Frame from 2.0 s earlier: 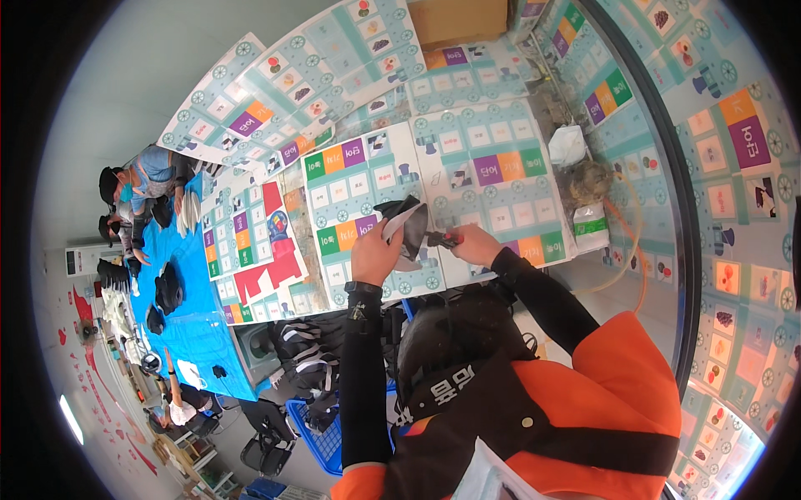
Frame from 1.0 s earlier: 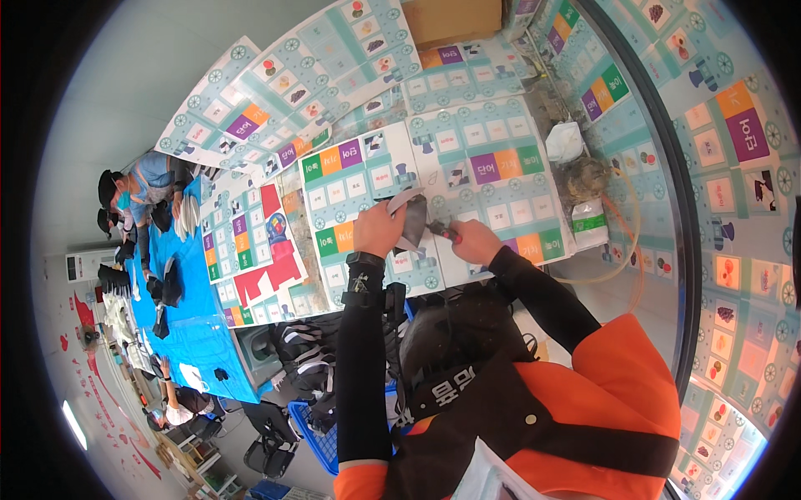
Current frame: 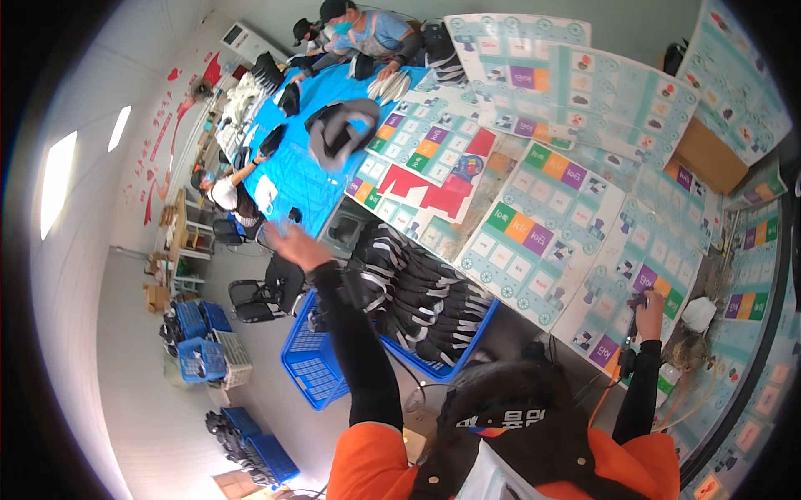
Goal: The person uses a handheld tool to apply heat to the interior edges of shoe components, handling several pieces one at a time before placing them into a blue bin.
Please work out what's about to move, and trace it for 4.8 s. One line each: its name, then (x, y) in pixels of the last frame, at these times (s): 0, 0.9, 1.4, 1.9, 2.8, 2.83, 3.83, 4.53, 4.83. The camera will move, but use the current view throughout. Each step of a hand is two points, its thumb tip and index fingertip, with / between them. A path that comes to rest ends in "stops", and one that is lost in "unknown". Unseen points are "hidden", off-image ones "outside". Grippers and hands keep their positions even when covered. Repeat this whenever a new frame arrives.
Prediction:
black and grey shoe upper: (342, 132) (346, 114) stops
stack of black shoe uppers: (376, 265) (376, 265) (376, 265) (370, 271) (363, 271) (364, 269) (473, 170) (459, 169) (459, 169)
left hand: (296, 227)/(286, 222) (367, 366)/(372, 373) (356, 338)/(363, 348) (360, 317)/(361, 321) (355, 309)/(359, 307) (356, 310)/(359, 308) (503, 143)/(499, 122) (426, 257)/(433, 252) (438, 244)/(444, 252)
right hand: (643, 307)/(646, 295) (422, 282)/(425, 280) (401, 241)/(406, 240) (383, 222)/(390, 213) (373, 243)/(385, 237) (369, 245)/(380, 240) (433, 240)/(437, 235) (496, 280)/(491, 282) (463, 254)/(468, 246)

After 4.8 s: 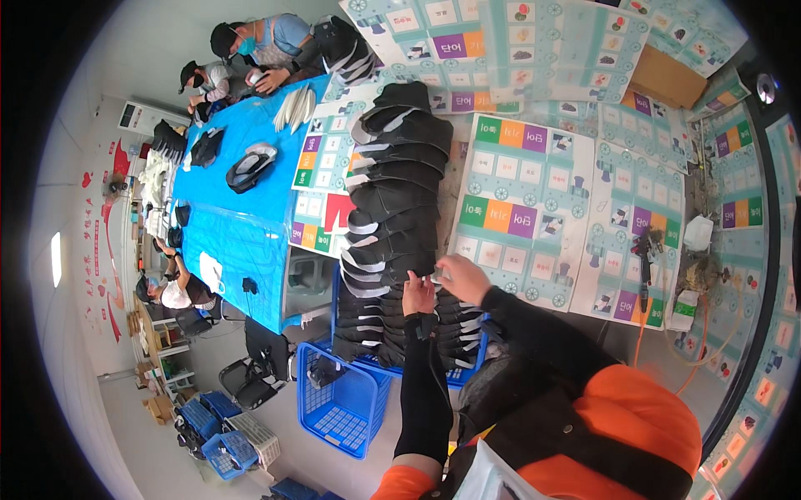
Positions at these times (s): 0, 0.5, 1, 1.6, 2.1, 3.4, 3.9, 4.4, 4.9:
black and grey shoe upper: (398, 267) (401, 306) (478, 312) (568, 310) (575, 304) (569, 307) (599, 257) (563, 227) (572, 223)
left hand: (405, 271)/(415, 276) (392, 319)/(397, 318) (464, 341)/(472, 342) (556, 292)/(557, 277) (557, 284)/(558, 275) (562, 260)/(562, 266) (561, 301)/(544, 243) (565, 212)/(541, 225) (565, 212)/(547, 216)
right hand: (442, 277)/(443, 265) (432, 262)/(432, 254) (498, 321)/(479, 292) (576, 295)/(587, 288) (580, 297)/(585, 290) (595, 285)/(590, 282) (637, 238)/(639, 221) (568, 246)/(571, 232) (620, 263)/(623, 250)

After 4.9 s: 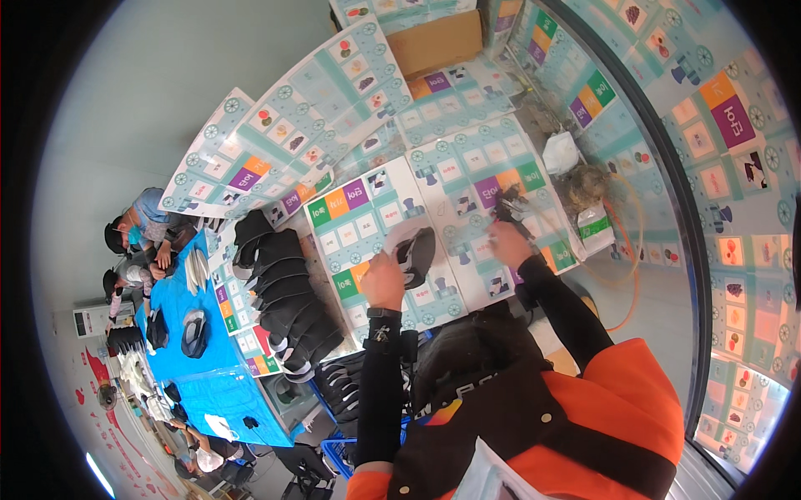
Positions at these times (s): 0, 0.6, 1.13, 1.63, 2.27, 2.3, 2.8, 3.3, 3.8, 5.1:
handheld spray gun with hoses: (507, 212) (508, 213) (447, 254) (445, 252) (444, 262) (444, 260) (451, 246) (456, 243) (446, 272) (498, 219)
black and grey shoe upper: (412, 252) (415, 249) (418, 246) (415, 249) (417, 255) (417, 254) (416, 243) (418, 242) (407, 251) (167, 372)
left hand: (398, 250)/(388, 261) (401, 250)/(393, 242) (406, 250)/(397, 249) (404, 251)/(396, 258) (404, 262)/(395, 265) (404, 261)/(395, 265) (404, 240)/(395, 252) (406, 242)/(398, 249) (394, 257)/(386, 264) (309, 348)/(313, 354)
right hand: (495, 242)/(492, 230) (504, 221)/(505, 207) (458, 260)/(463, 262) (455, 257)/(456, 256) (456, 266)/(457, 266) (457, 267)/(457, 268) (459, 253)/(461, 253) (468, 252)/(466, 251) (460, 284)/(459, 282) (436, 264)/(431, 260)

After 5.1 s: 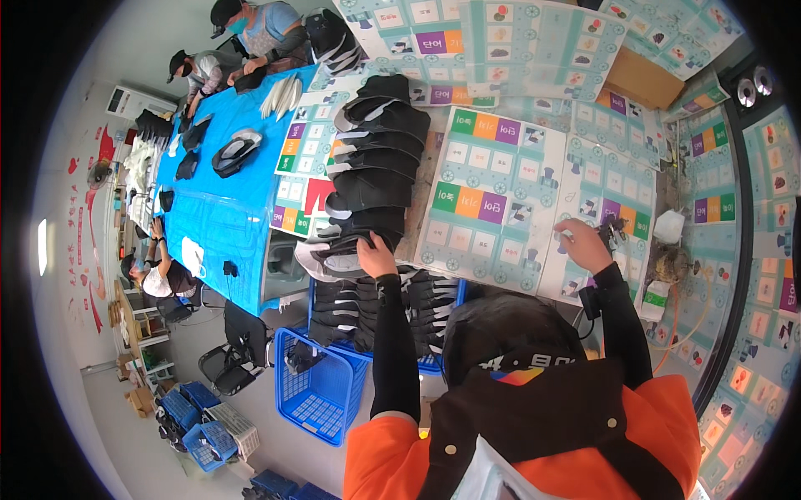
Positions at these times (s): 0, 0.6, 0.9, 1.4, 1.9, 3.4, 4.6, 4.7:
black and grey shoe upper: (338, 256) (357, 248) (354, 292) (431, 290) (507, 259) (502, 275) (546, 219) (547, 224)
left hand: (372, 231)/(368, 240) (382, 254)/(373, 263) (379, 274)/(368, 278) (405, 299)/(417, 291) (482, 256)/(472, 246) (485, 245)/(493, 248) (524, 218)/(532, 201) (530, 216)/(535, 201)
right hand: (562, 236)/(559, 230) (567, 253)/(563, 250) (553, 251)/(549, 247) (539, 269)/(534, 252) (522, 246)/(516, 222) (514, 255)/(514, 256) (572, 247)/(578, 237) (593, 255)/(602, 244)

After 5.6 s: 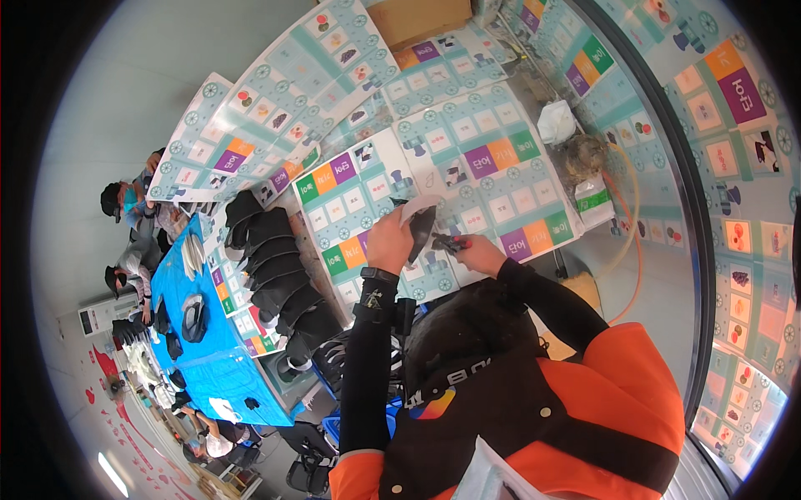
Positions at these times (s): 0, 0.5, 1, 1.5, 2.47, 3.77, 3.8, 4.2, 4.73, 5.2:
handheld spray gun with hoses: (447, 244) (440, 243) (436, 248) (439, 252) (449, 250) (481, 196) (475, 196) (484, 208) stops
black and grey shoe upper: (419, 225) (414, 233) (406, 243) (411, 238) (419, 230) (174, 329) stops
black and grey shoe upper: hidden hidden hidden hidden hidden (305, 338) (305, 340) (347, 309) (370, 291) (367, 290)
left hand: (407, 219)/(405, 208) (401, 226)/(397, 215) (402, 240)/(389, 229) (405, 228)/(393, 221) (415, 216)/(402, 214) (318, 342)/(309, 331) (317, 342)/(309, 331) (328, 322)/(318, 317) (358, 309)/(349, 296) (337, 278)/(350, 270)
right hand: (458, 256)/(455, 251) (452, 250)/(451, 248) (448, 258)/(445, 251) (451, 261)/(448, 255) (460, 253)/(458, 250) (485, 194)/(478, 186) (479, 197)/(472, 189) (361, 309)/(345, 288) (379, 283)/(378, 277) (373, 296)/(342, 270)

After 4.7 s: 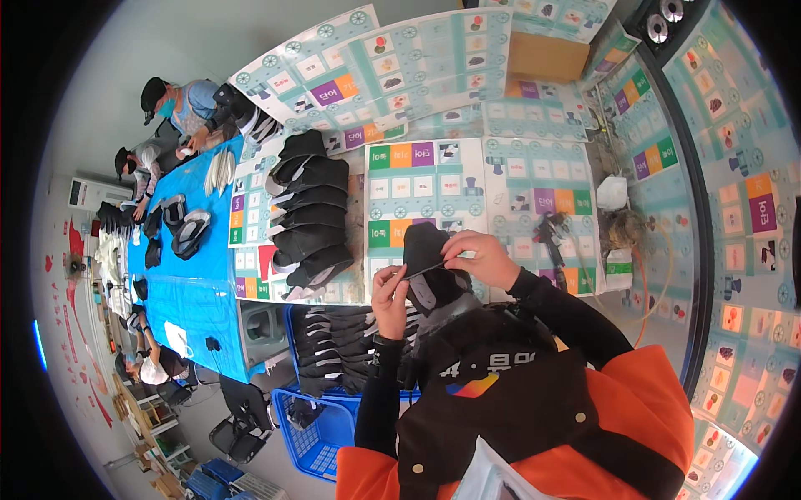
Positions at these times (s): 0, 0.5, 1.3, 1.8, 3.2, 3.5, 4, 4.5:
handheld spray gun with hoses: (547, 237) (547, 237) (549, 230) (509, 231) (501, 232) (503, 236) (510, 229) (511, 225)
black and grey shoe upper: (432, 269) (437, 266) (481, 213) (488, 213) (481, 216) stops
left hand: (407, 283)/(405, 267) (403, 244)/(417, 243) (464, 209)/(454, 210) stops
right hand: (450, 263)/(451, 257) (440, 272)/(426, 236) (546, 245)/(557, 229) (504, 249)/(502, 253) (499, 244)/(494, 245) (501, 245)/(498, 248) (507, 237)/(503, 237) (508, 238)/(505, 233)

